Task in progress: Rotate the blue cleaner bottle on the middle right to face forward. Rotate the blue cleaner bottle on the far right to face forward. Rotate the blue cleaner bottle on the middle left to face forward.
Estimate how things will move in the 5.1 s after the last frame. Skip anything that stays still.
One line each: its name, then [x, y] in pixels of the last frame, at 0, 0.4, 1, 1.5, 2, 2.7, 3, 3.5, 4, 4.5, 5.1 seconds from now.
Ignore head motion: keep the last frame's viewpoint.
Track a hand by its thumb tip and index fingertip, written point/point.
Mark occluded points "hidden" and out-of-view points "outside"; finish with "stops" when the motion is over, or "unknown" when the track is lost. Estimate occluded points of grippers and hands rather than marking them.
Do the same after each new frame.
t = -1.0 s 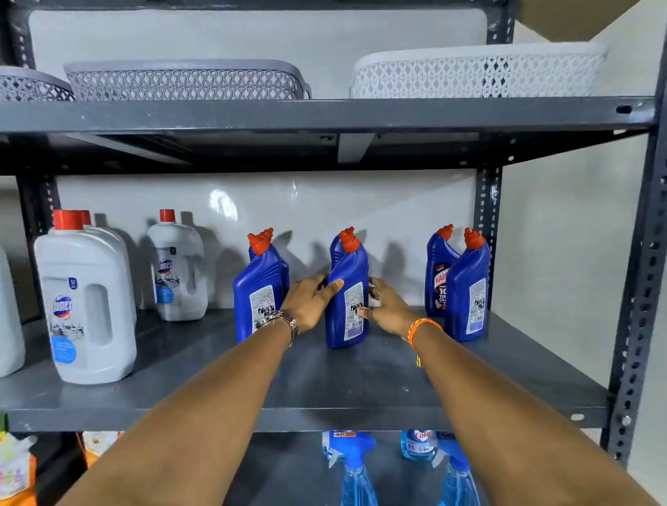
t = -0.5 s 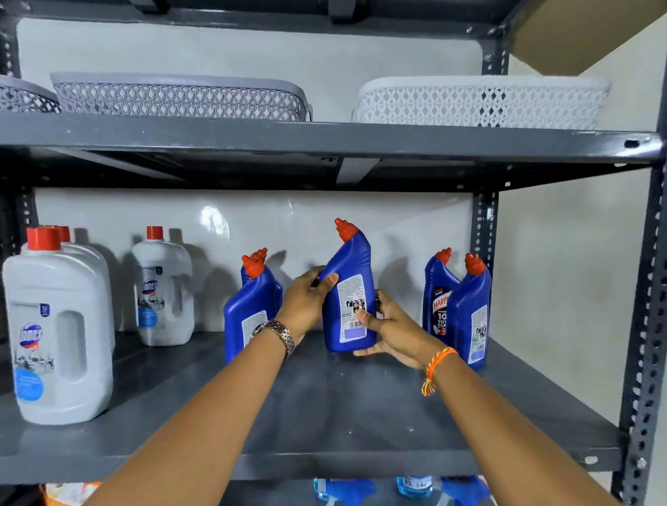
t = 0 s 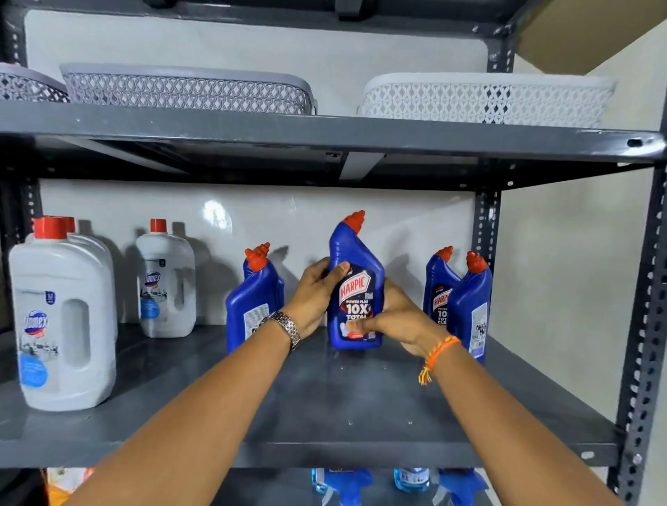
blue Harpic cleaner bottle: [355, 287] [353, 313] stops
blue Harpic cleaner bottle: [470, 313] [470, 313] [470, 313] [484, 295] [476, 286] [472, 314] stops
blue Harpic cleaner bottle: [252, 310] [252, 310] [252, 310] [252, 310] [252, 310] [252, 310] [252, 310] [254, 317] [244, 287] [247, 312] [235, 333]
left hand: [346, 267]/[350, 268] [343, 301]/[347, 295] [418, 296]/[411, 281] [476, 269]/[470, 270] [488, 270]/[480, 270] [465, 297]/[443, 277] [265, 300]/[242, 278] [245, 296]/[245, 293] [235, 266]/[243, 261] [236, 303]/[241, 295] [221, 364]/[218, 343]
right hand: [350, 331]/[360, 290] [348, 353]/[353, 318] [482, 334]/[505, 304] [468, 328]/[480, 299] [478, 329]/[483, 301] [476, 359]/[485, 333] [411, 322]/[424, 284] [255, 352]/[260, 326] [245, 329]/[268, 293] [244, 353]/[259, 321] [236, 375]/[254, 347]

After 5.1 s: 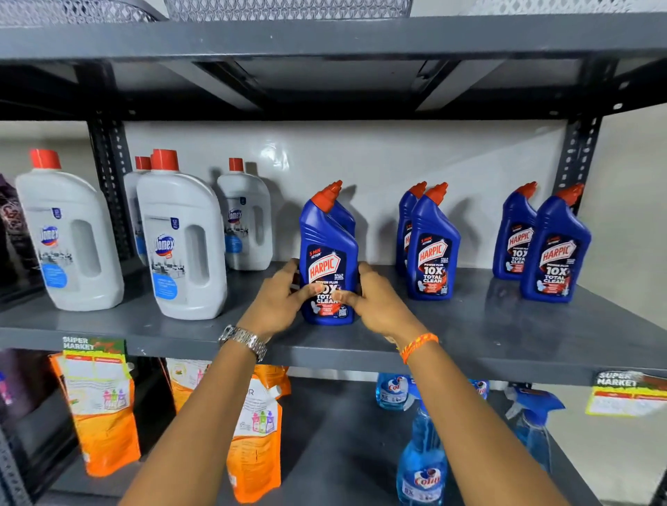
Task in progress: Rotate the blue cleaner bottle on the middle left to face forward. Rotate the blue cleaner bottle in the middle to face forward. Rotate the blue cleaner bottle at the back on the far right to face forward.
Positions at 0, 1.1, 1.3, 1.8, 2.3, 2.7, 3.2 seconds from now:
blue Harpic cleaner bottle: [431, 248] [434, 247] [433, 249] [452, 271] [455, 271] [481, 268] [481, 268]
blue Harpic cleaner bottle: [555, 250] [555, 250] [555, 250] [555, 250] [555, 250] [555, 250] [571, 267]
left hand: [319, 286]/[311, 270] [437, 282]/[417, 256] [431, 286]/[420, 263] [451, 310]/[435, 281] [459, 316]/[427, 277] [600, 312]/[562, 270] [576, 302]/[553, 277]
right hand: [332, 296]/[342, 274] [433, 252]/[436, 248] [435, 257]/[432, 248] [450, 280]/[449, 269] [452, 285]/[453, 275] [598, 246]/[611, 246] [607, 264]/[587, 261]

